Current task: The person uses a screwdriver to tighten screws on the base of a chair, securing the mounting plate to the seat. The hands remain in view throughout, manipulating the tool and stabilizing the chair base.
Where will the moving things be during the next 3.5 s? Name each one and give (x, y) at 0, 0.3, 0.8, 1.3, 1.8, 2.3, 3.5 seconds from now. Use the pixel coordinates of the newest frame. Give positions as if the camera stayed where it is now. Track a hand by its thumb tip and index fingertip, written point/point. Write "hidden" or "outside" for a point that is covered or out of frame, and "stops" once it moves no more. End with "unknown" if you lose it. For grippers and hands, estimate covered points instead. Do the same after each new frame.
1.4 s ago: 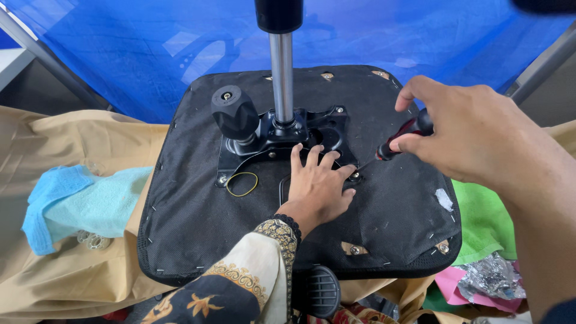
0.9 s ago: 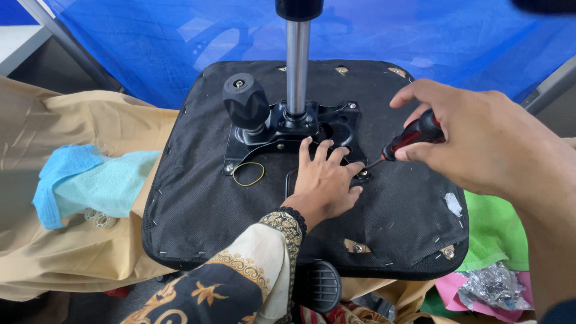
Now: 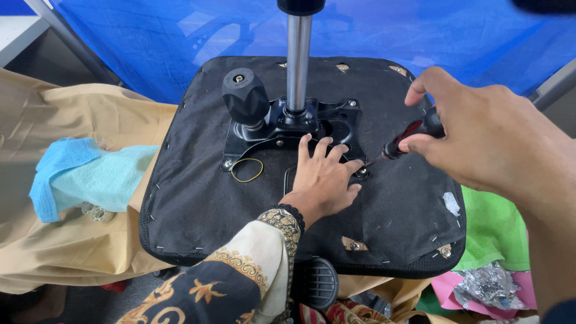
red and black screwdriver: (404, 141) (406, 138) (407, 148) (410, 143) (418, 145) (409, 143) (411, 145)
right hand: (408, 145)/(424, 103) (412, 151)/(421, 106) (438, 160)/(411, 135) (414, 131)/(435, 85) (423, 123)/(470, 95) (418, 134)/(456, 88) (426, 144)/(449, 103)

